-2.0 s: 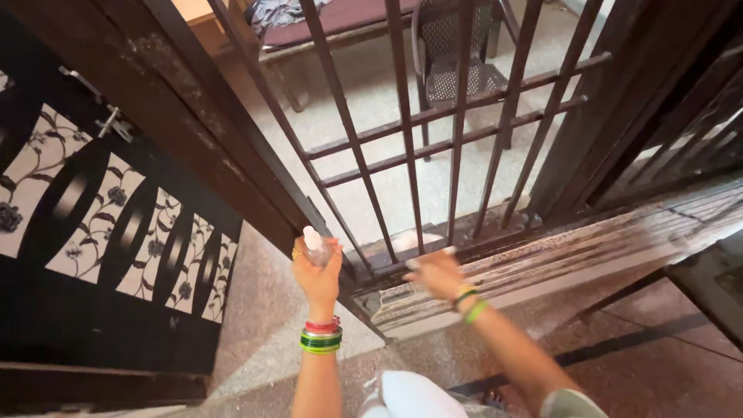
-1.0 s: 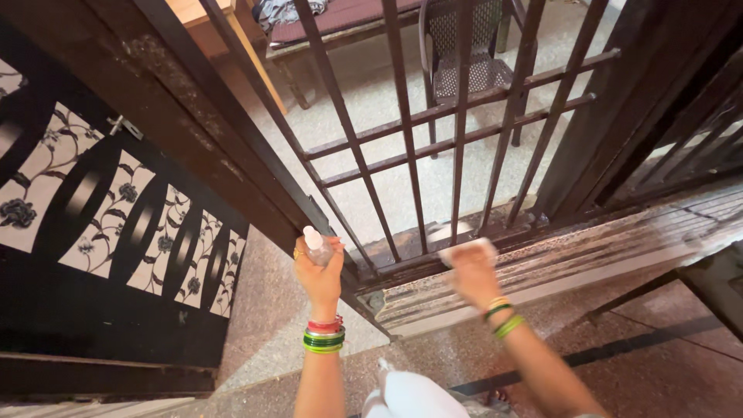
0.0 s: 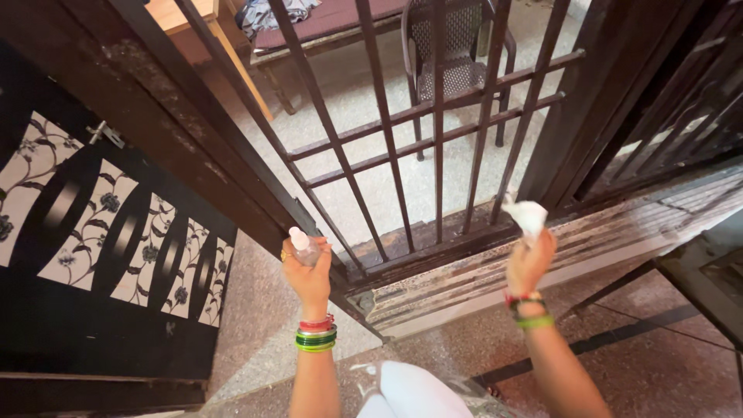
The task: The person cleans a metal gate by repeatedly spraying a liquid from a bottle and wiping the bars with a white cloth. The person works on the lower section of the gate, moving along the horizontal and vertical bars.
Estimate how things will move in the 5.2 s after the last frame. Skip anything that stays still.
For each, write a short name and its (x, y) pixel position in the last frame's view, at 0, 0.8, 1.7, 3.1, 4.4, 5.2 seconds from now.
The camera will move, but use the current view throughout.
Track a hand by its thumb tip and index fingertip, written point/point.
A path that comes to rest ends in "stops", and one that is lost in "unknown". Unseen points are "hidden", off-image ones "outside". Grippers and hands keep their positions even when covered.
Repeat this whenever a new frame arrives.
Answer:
white cloth: (526, 217) (500, 206) (485, 220) (452, 243) (421, 259) (397, 253)
right hand: (522, 235)/(524, 230) (504, 219)/(500, 201) (483, 239)/(475, 220) (461, 263)/(453, 245) (421, 272)/(414, 252) (400, 269)/(393, 254)

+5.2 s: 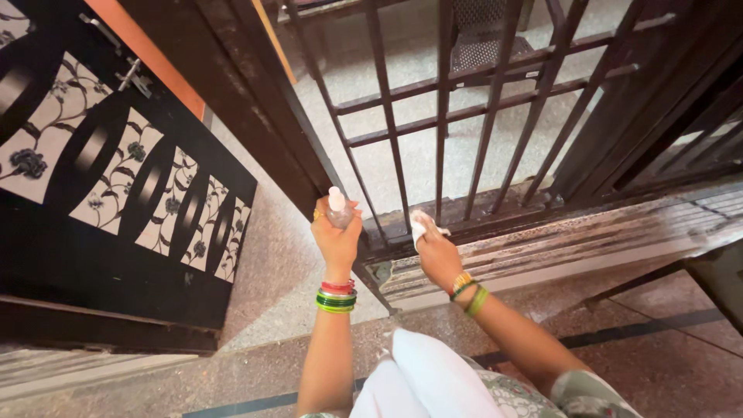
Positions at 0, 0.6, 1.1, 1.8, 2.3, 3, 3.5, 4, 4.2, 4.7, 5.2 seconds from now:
white cloth: (420, 226) (389, 234) (394, 250) (485, 232) (489, 221) (496, 211) (513, 211) (427, 230) (399, 222) (496, 201) (535, 230)
right hand: (423, 242)/(416, 227) (393, 253)/(389, 232) (406, 268)/(399, 255) (497, 250)/(492, 222) (468, 237)/(484, 213) (466, 230)/(487, 219) (477, 227)/(499, 227) (404, 246)/(421, 209) (382, 254)/(379, 219) (487, 222)/(486, 202) (543, 241)/(538, 228)

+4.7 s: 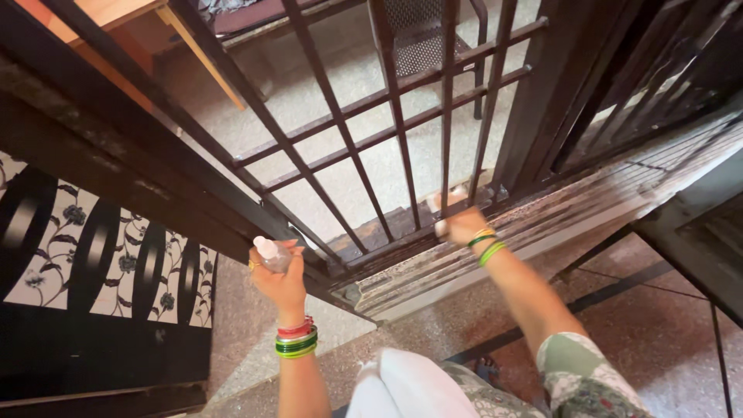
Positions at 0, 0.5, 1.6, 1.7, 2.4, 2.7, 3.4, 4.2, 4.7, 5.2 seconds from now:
small clear spray bottle: (273, 255) (274, 253) (267, 257) (265, 259) (265, 255) (263, 255) (266, 254) (287, 261) (288, 256) (286, 255)
white cloth: (448, 207) (490, 228) (500, 188) (498, 186) (500, 173) (501, 79) (509, 190) (486, 206) (440, 168) (419, 187)
left hand: (298, 248)/(282, 247) (298, 245)/(282, 243) (291, 248)/(267, 244) (290, 249)/(267, 245) (290, 248)/(270, 248) (289, 249)/(268, 249) (292, 246)/(273, 246) (311, 260)/(290, 246) stops
right hand: (443, 229)/(438, 209) (499, 237)/(492, 225) (507, 206)/(493, 180) (504, 204)/(491, 174) (504, 163)/(497, 152) (498, 79)/(512, 38) (503, 202)/(509, 189) (482, 216)/(485, 198) (445, 158)/(441, 153) (419, 201)/(417, 184)

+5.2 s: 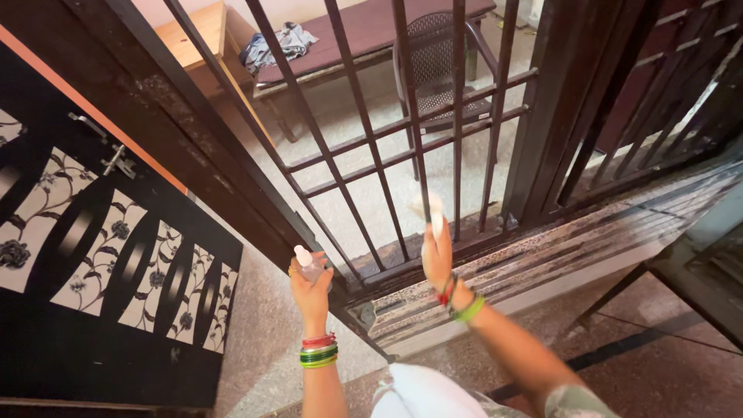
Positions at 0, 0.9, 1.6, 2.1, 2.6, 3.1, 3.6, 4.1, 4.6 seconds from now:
small clear spray bottle: (309, 266) (310, 269) (309, 272) (310, 272) (310, 271) (309, 273) (306, 274) (348, 256) (371, 238)
white cloth: (430, 210) (387, 206) (402, 261) (361, 234) (337, 242) (344, 270) (450, 303) (579, 70) (529, 206)
left hand: (330, 271)/(316, 257) (331, 273)/(315, 257) (330, 276)/(312, 260) (330, 276)/(317, 260) (328, 281)/(317, 265) (329, 280)/(317, 265) (330, 278)/(312, 261) (371, 260)/(355, 243) (395, 245)/(378, 227)
right hand: (429, 223)/(428, 208) (389, 223)/(391, 199) (397, 275)/(403, 257) (354, 228)/(355, 226) (336, 257)/(334, 239) (344, 269)/(342, 260) (456, 296)/(447, 286) (529, 96)/(593, 64) (500, 213)/(532, 199)

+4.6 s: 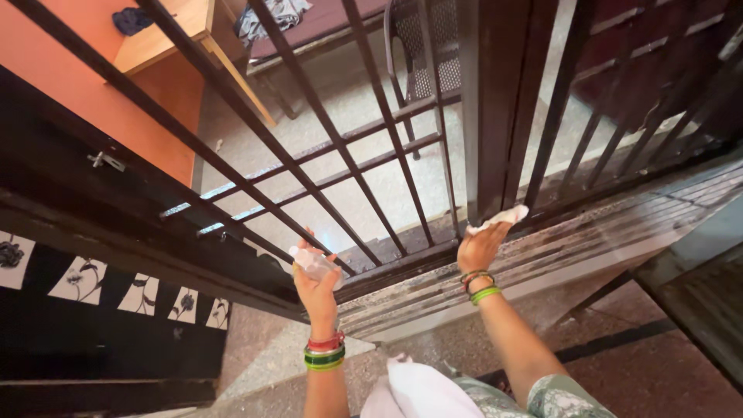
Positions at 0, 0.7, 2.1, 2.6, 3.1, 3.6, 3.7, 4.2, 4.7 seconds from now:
small clear spray bottle: (311, 261) (325, 248) (329, 248) (334, 252) (333, 246) (335, 246) (334, 245) (332, 245) (328, 251)
white cloth: (499, 219) (469, 239) (448, 177) (452, 204) (416, 189) (423, 243) (441, 238) (369, 190) (414, 252)
left hand: (337, 269)/(319, 250) (349, 257)/(325, 235) (349, 259)/(326, 235) (354, 263)/(327, 238) (350, 257)/(320, 234) (352, 258)/(322, 236) (351, 258)/(321, 235) (350, 255)/(318, 235) (349, 262)/(320, 238)
right hand: (470, 225)/(503, 212) (471, 259)/(471, 232) (452, 193)/(451, 171) (451, 202)/(450, 196) (420, 209)/(421, 186) (423, 238)/(428, 225) (429, 252)/(433, 231) (374, 175)/(369, 188) (409, 266)/(409, 252)

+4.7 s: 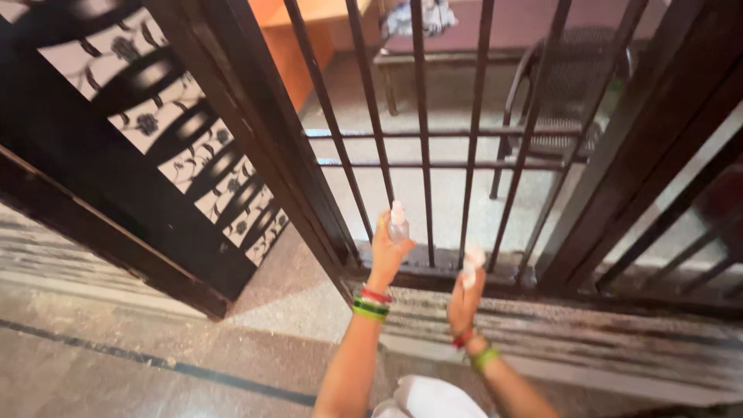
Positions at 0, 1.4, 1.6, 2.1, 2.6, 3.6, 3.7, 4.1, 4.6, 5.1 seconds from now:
small clear spray bottle: (398, 224) (328, 230) (324, 231) (320, 230) (320, 233) (321, 230) (319, 231) (354, 268) (431, 281) (520, 308)
white cloth: (472, 265) (408, 193) (411, 215) (396, 250) (377, 229) (349, 218) (352, 237) (377, 262) (412, 270) (436, 284)
left hand: (412, 242)/(396, 210) (340, 243)/(329, 224) (335, 244)/(325, 226) (328, 243)/(321, 228) (328, 248)/(322, 227) (330, 248)/(327, 229) (329, 247)/(323, 227) (359, 285)/(365, 246) (410, 273)/(427, 261) (436, 275)/(433, 265)
right hand: (462, 274)/(467, 263) (397, 179)/(404, 186) (398, 208)/(404, 215) (379, 254)/(400, 242) (367, 220)/(374, 229) (343, 216)/(347, 217) (348, 235)/(353, 229) (369, 270)/(373, 253) (423, 291)/(442, 270) (519, 295)/(567, 280)

